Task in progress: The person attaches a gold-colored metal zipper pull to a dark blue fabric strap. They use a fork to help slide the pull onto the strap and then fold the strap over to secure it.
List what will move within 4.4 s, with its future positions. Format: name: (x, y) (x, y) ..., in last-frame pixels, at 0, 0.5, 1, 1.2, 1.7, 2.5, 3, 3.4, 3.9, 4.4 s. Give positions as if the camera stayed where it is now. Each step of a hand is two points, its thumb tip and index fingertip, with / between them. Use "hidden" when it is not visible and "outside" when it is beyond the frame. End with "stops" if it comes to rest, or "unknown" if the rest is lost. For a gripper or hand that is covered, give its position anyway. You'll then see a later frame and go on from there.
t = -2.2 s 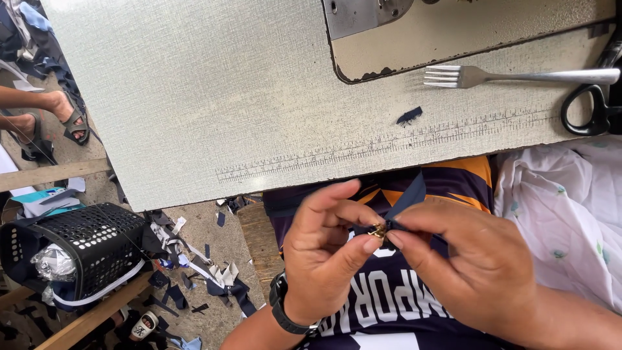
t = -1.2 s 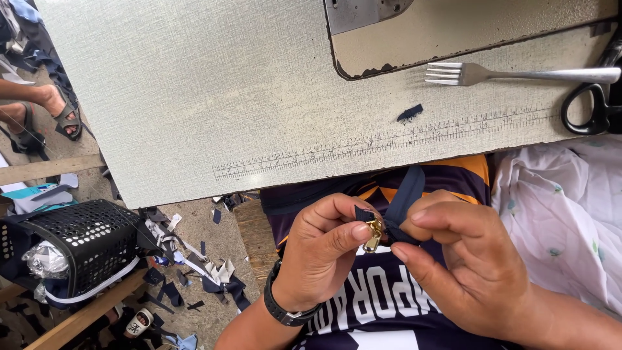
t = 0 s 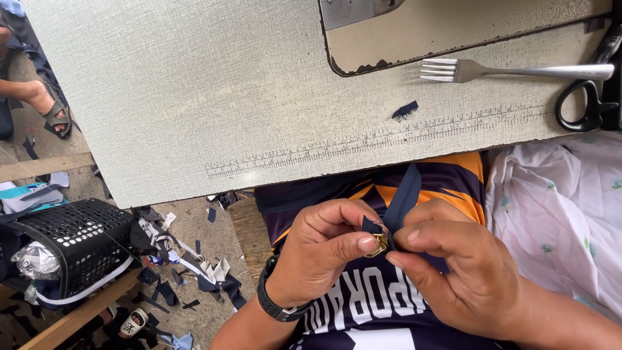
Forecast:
gold metal zipper pull: (380, 242) (381, 244) (385, 242) (385, 242) (381, 249) (376, 237) (382, 239) (387, 238) (390, 235) (392, 232)
left hand: (374, 241)/(374, 231) (375, 247)/(379, 235) (382, 246)/(379, 234) (381, 244)/(378, 233) (378, 250)/(377, 236) (378, 248)/(377, 222) (383, 247)/(382, 228) (384, 243)/(384, 227) (384, 241)/(381, 235) (385, 240)/(377, 197)
right hand: (401, 256)/(414, 241) (395, 248)/(395, 239) (399, 247)/(407, 242) (399, 250)/(408, 245) (398, 252)/(397, 243) (389, 235)/(392, 228) (395, 240)/(398, 243) (397, 244)/(420, 263) (392, 235)/(399, 253) (406, 242)/(439, 258)

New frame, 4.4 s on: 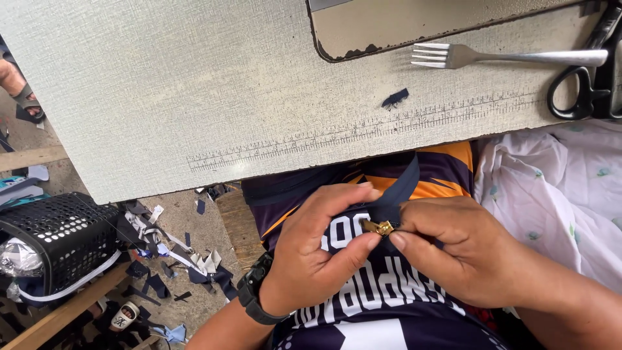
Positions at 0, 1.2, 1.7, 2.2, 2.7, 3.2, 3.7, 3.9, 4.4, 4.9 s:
left hand: (374, 237)/(366, 191) (390, 243)/(367, 255) (391, 239)/(374, 249) (386, 227)/(368, 252) (378, 227)/(376, 248) (378, 234)/(368, 254) (384, 234)/(352, 240) (381, 234)/(373, 214) (380, 236)/(380, 214) (379, 239)/(384, 220)
right hand: (396, 237)/(429, 253) (397, 233)/(406, 245) (399, 227)/(410, 240) (392, 225)/(400, 236) (393, 228)/(401, 239) (393, 234)/(407, 245) (396, 232)/(402, 246) (398, 230)/(407, 242) (394, 236)/(412, 252) (397, 235)/(401, 247)

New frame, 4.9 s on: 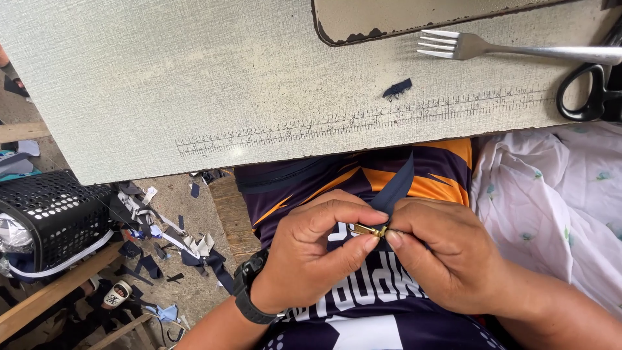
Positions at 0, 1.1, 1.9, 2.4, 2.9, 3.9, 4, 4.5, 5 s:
gold metal zipper pull: (375, 231) (366, 247) (359, 258) (351, 244) (346, 240) (367, 262) (366, 259) (378, 260) (382, 263)
dark blue zipper strap: (395, 189) (388, 190) (379, 199) (384, 192) (379, 193) (383, 198) (378, 198) stops
left hand: (374, 238)/(381, 219) (370, 252)/(367, 243) (360, 263)/(360, 253) (354, 251)/(347, 244) (352, 250)/(349, 230) (359, 265)/(364, 253) (355, 258)/(359, 250) (361, 260)/(358, 260) (373, 284)/(378, 244)
right hand: (393, 235)/(396, 246) (379, 238)/(412, 258) (370, 262)/(413, 261) (361, 229)/(380, 255) (375, 255)/(380, 246) (380, 277)/(382, 257) (380, 259)/(386, 260) (373, 272)/(378, 258) (374, 277)/(372, 250)

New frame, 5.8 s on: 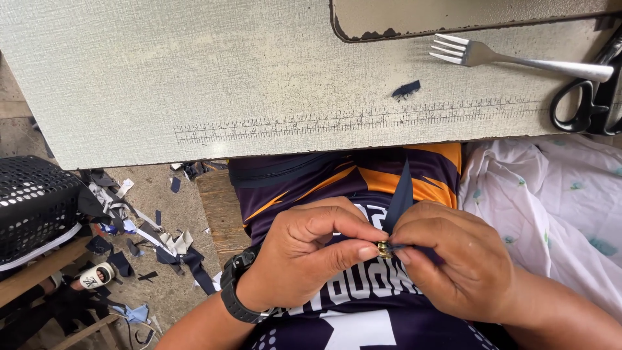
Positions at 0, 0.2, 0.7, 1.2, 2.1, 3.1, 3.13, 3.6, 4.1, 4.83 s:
gold metal zipper pull: (383, 249) (387, 257) (393, 245) (397, 242) (407, 219) (399, 241) (398, 242) (399, 262) (387, 268) (386, 289)
dark blue zipper strap: (401, 196) (403, 197) (414, 182) (419, 169) (382, 193) (373, 200) (372, 201) (381, 214) (378, 220) (375, 222)
left hand: (374, 250)/(380, 239) (375, 256)/(382, 246) (386, 250)/(382, 231) (392, 238)/(379, 235) (381, 220)/(382, 221) (375, 242)/(382, 236) (376, 242)/(382, 237) (380, 261)/(364, 261) (369, 277)/(354, 293) (373, 292)/(357, 304)
right hand: (404, 251)/(393, 242) (408, 260)/(394, 244) (402, 237)/(394, 230) (396, 231)/(390, 219) (410, 228)/(404, 206) (409, 249)/(405, 234) (408, 249)/(405, 235) (406, 266)/(401, 255) (397, 277)/(389, 263) (397, 297)/(395, 292)

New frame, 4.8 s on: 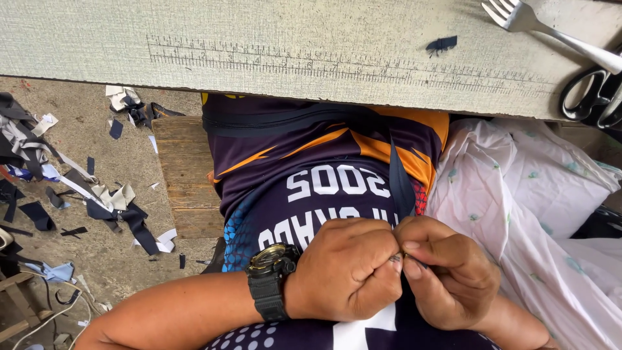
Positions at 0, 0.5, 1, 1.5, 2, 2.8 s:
gold metal zipper pull: (402, 255) (406, 221) (417, 231) (430, 244) (448, 261) (434, 218)
dark blue zipper strap: (399, 185) (405, 176) (373, 139) (373, 129) (425, 185) (408, 168)
left hand: (395, 257)/(373, 269) (395, 225)/(377, 244) (436, 161)/(422, 175) (454, 213)/(445, 211) (434, 272)/(405, 271) (427, 222)/(399, 242)
right hand: (412, 263)/(414, 258) (401, 245)/(411, 207) (433, 185)/(440, 200) (444, 193)/(469, 195) (455, 274)/(466, 253) (438, 228)/(440, 205)

